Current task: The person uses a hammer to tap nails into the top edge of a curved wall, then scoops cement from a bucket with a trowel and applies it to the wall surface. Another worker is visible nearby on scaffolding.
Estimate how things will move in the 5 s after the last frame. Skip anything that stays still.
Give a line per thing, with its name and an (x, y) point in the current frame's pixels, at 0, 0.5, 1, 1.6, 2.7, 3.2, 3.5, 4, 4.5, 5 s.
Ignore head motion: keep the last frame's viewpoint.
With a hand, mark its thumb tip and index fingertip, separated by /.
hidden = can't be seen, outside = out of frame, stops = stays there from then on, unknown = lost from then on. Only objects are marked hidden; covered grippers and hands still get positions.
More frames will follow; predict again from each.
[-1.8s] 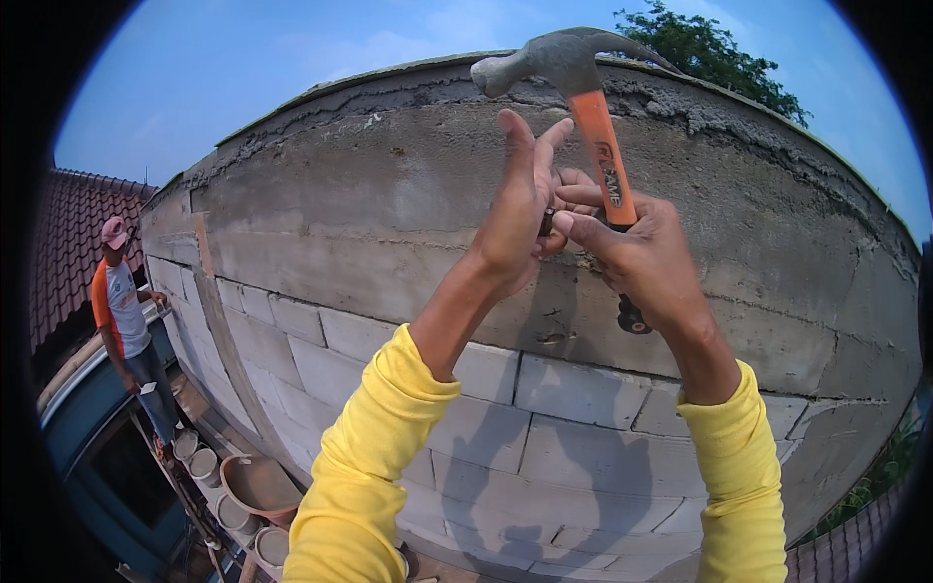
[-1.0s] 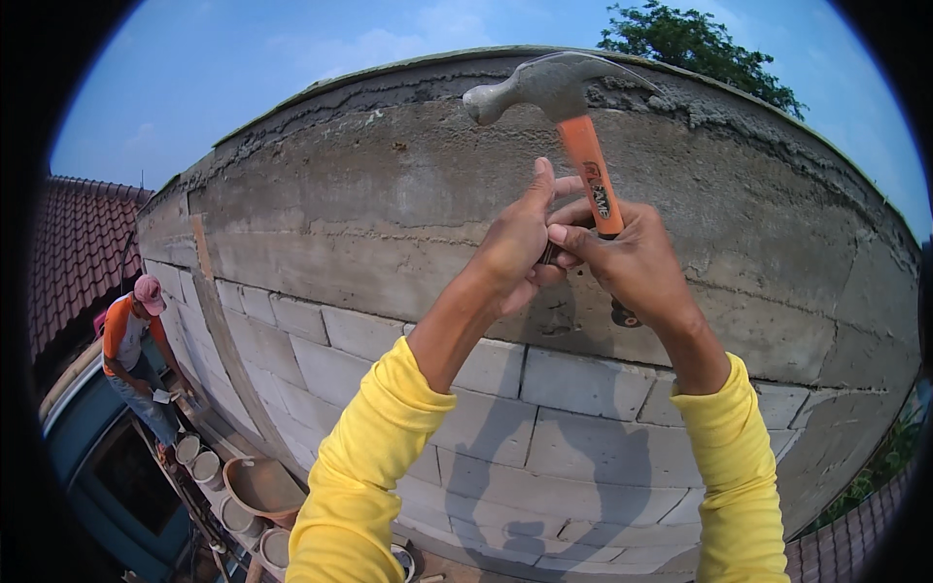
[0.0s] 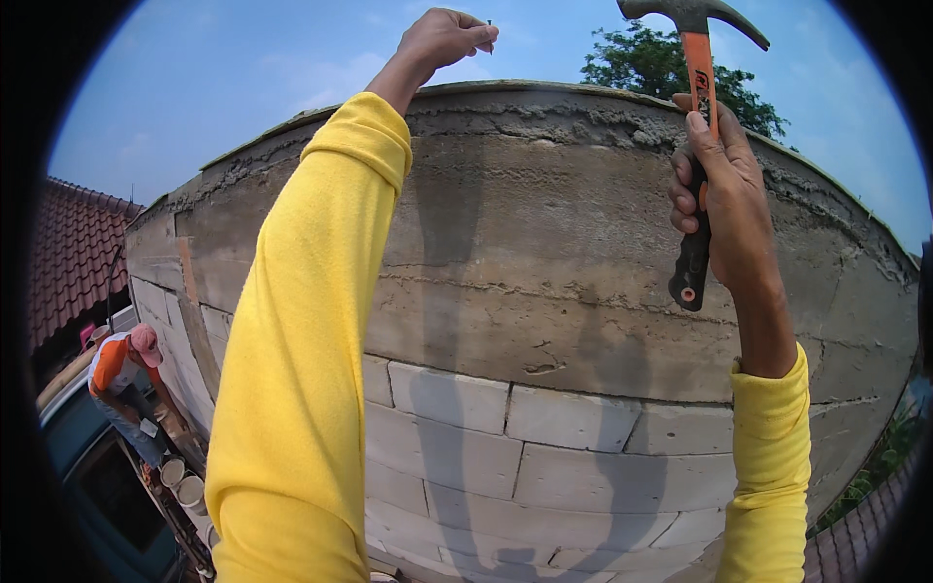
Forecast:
claw hammer with orange and black handle: (701, 109) (637, 28) (678, 34) outside (667, 47) (606, 517) (578, 560) (567, 543) (515, 487) (445, 468)
single steel nail: (490, 32) (513, 69) (523, 72) (517, 80) (532, 75) hidden hidden hidden hidden hidden
left hand: (499, 29)/(490, 39) (517, 79)/(505, 76) (522, 79)/(513, 75) (506, 79)/(511, 78) (491, 58)/(488, 59) (553, 509)/(549, 496) (546, 554)/(562, 555) (538, 567)/(548, 572) (255, 111)/(270, 124) (311, 90)/(309, 74)
right hand: (694, 114)/(672, 108) (630, 21)/(629, 3) outside (602, 0)/outside (649, 36)/(655, 27) (577, 532)/(579, 528) (570, 580)/(571, 578) (544, 556)/(548, 555) (481, 477)/(494, 468) (416, 461)/(431, 463)

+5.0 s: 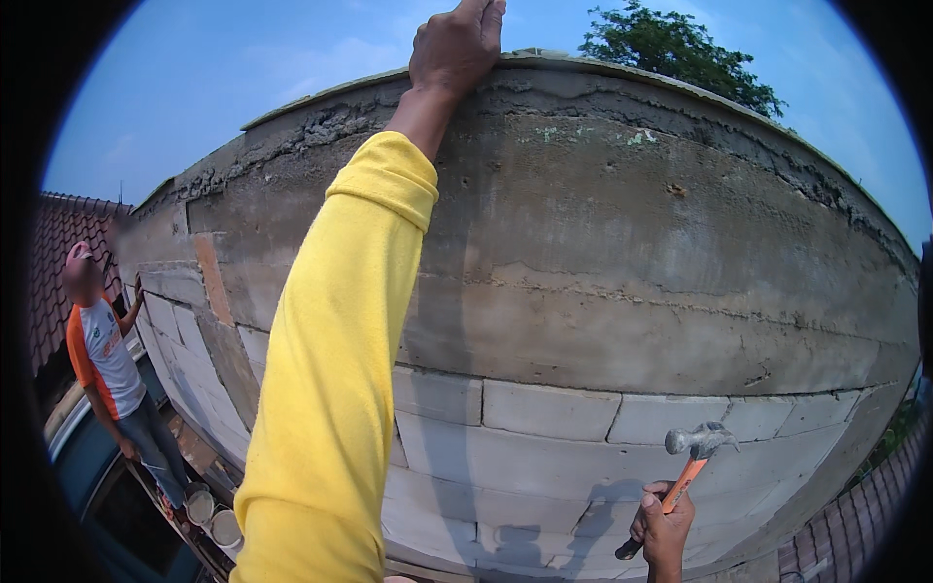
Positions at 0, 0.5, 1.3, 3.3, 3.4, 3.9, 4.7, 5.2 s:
claw hammer with orange and black handle: (676, 491) (823, 328) (661, 28) hidden hidden hidden (657, 17) (761, 4)
single steel nail: hidden (569, 34) (569, 53) hidden hidden hidden hidden hidden
left hand: (493, 24)/(486, 2) (576, 37)/(562, 39) (576, 63)/(568, 58) (524, 52)/(506, 58) (525, 52)/(507, 57) (530, 48)/(510, 57) (531, 49)/(508, 57) (499, 66)/(486, 61)
right hand: (647, 494)/(651, 491) (813, 360)/(821, 318) outside unknown

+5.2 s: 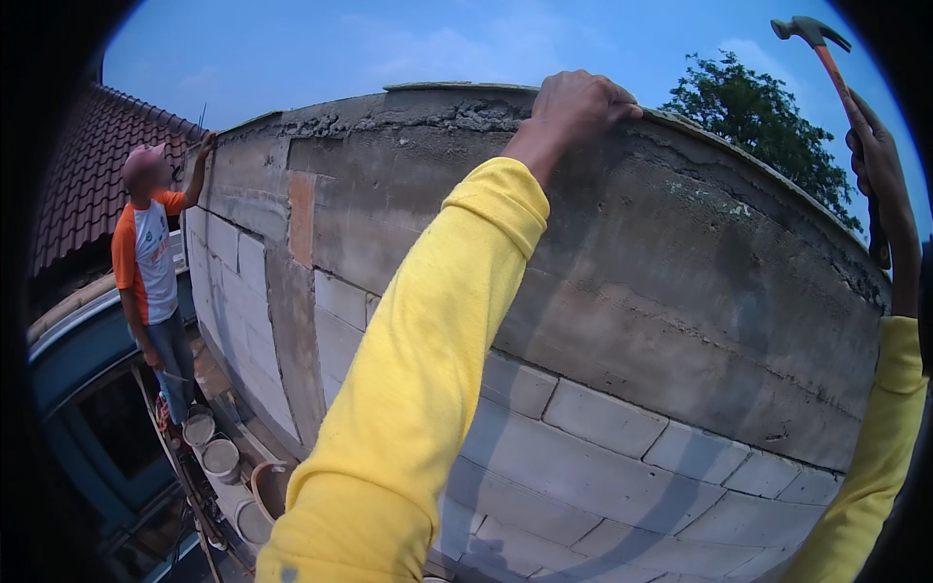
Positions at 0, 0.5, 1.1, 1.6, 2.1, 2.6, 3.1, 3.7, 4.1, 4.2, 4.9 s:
claw hammer with orange and black handle: (853, 117) (779, 112) (777, 193) (748, 191) (636, 216) (641, 177) (693, 65) (605, 35) (585, 53) (600, 38) (604, 28)
single steel nail: hidden hidden hidden hidden hidden (586, 210) (498, 58) (506, 70) (501, 75) (503, 72) (496, 79)
left hand: (644, 115)/(631, 105) (654, 71)/(640, 80) (569, 94)/(550, 84) (563, 95)/(544, 87) (584, 157)/(630, 228) (590, 207)/(598, 218) (509, 60)/(502, 60) (515, 75)/(506, 68) (513, 77)/(504, 70) (507, 71)/(500, 67) (473, 71)/(475, 67)
right hand: (850, 108)/(850, 91) (764, 117)/(767, 127) (743, 193)/(748, 206) (709, 194)/(714, 206) (601, 249)/(596, 235) (597, 200)/(601, 201) (668, 64)/(678, 49) (597, 38)/(601, 20) (560, 30)/(556, 7) (577, 27)/(571, 4) (594, 20)/(592, 3)

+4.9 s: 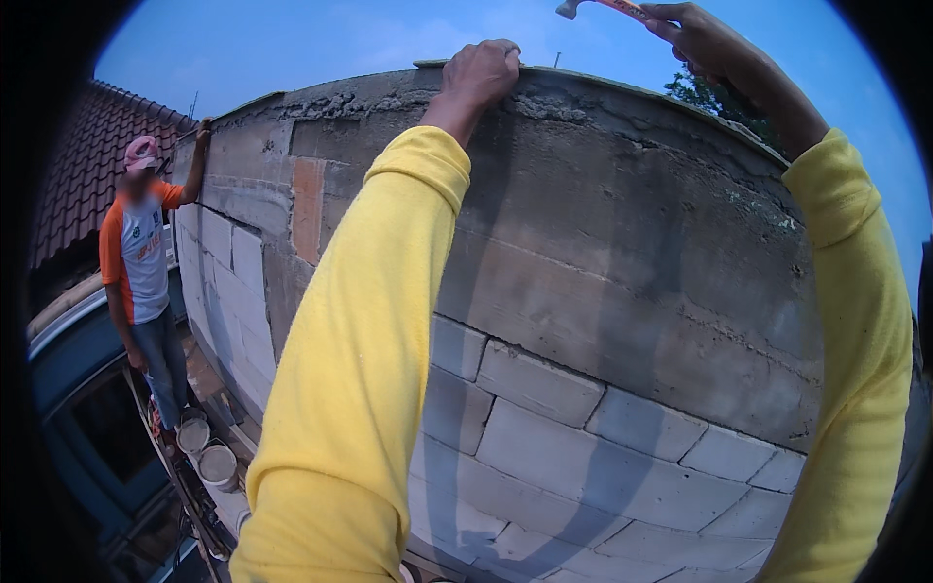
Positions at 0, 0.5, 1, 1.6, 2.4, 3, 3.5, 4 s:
claw hammer with orange and black handle: (653, 22) (653, 23) (733, 58) (649, 82) (740, 124) hidden hidden hidden
bunch of nails: hidden hidden hidden hidden (545, 85) (486, 420) (464, 523) hidden
left hand: (516, 52)/(514, 48) (514, 54)/(514, 51) (520, 49)/(518, 48) (470, 38)/(480, 32) (515, 9)/(551, 9) unknown
right hand: (656, 13)/outside (649, 20)/(638, 3) (667, 2)/outside (661, 80)/(640, 71) (563, 94)/(560, 93) unknown

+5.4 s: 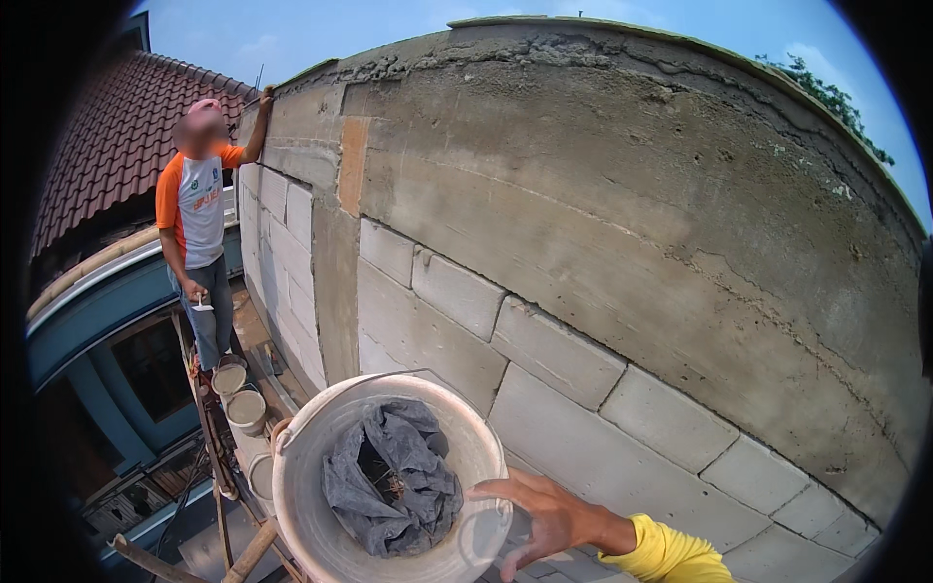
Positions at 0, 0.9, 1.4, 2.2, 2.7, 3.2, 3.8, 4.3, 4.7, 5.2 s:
white bucket with dark plastic bag: (391, 481) outside (571, 6) hidden hidden hidden hidden hidden hidden hidden
large cut-off orange basin: (311, 457) (311, 457) (311, 457) (311, 457) (328, 454) (423, 568) outside outside outside outside
left hand: (345, 503)/(397, 494) (313, 461)/(338, 462) outside outside unknown
right hand: (489, 547)/(474, 483) outside outside (382, 539)/(387, 539) (334, 485)/(333, 490) outside outside outside outside outside

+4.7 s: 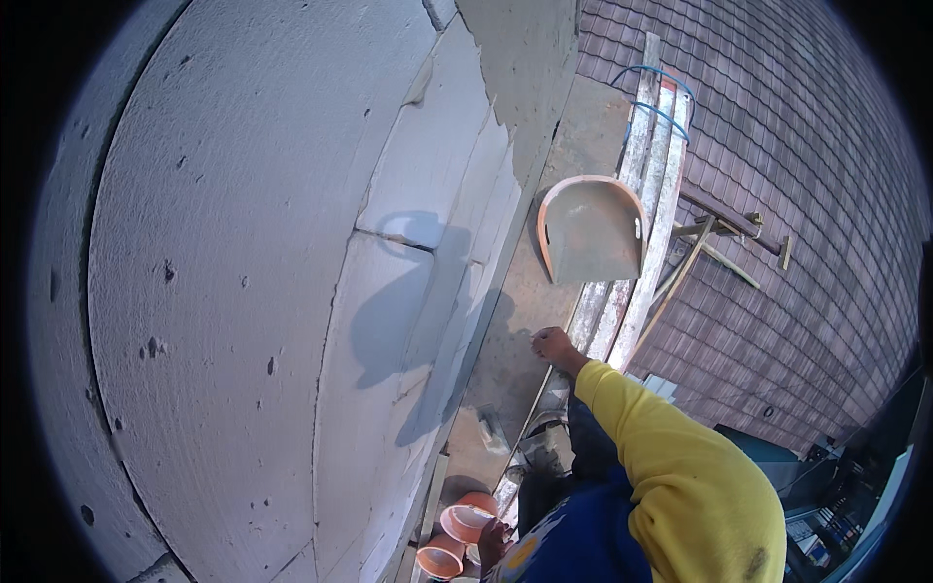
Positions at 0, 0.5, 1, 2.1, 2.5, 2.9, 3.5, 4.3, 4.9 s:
small pale mortar bucket: (485, 554) (485, 554) (485, 554) (487, 554) (485, 573) (477, 582) (483, 458) (572, 273) (589, 234)
left hand: (493, 524)/(501, 519) (547, 504)/(541, 499) (538, 518)/(528, 520) (515, 542)/(529, 536) (530, 528)/(540, 525) (538, 526)/(536, 529) (519, 520)/(512, 521) (539, 272)/(554, 267) (586, 217)/(551, 215)
right hand: (530, 337)/(533, 344) (568, 354)/(562, 346) (517, 445)/(514, 434) (489, 572)/(483, 566) outside/(489, 582) outside (471, 494)/(487, 490) (586, 263)/(597, 268) (613, 243)/(622, 255)

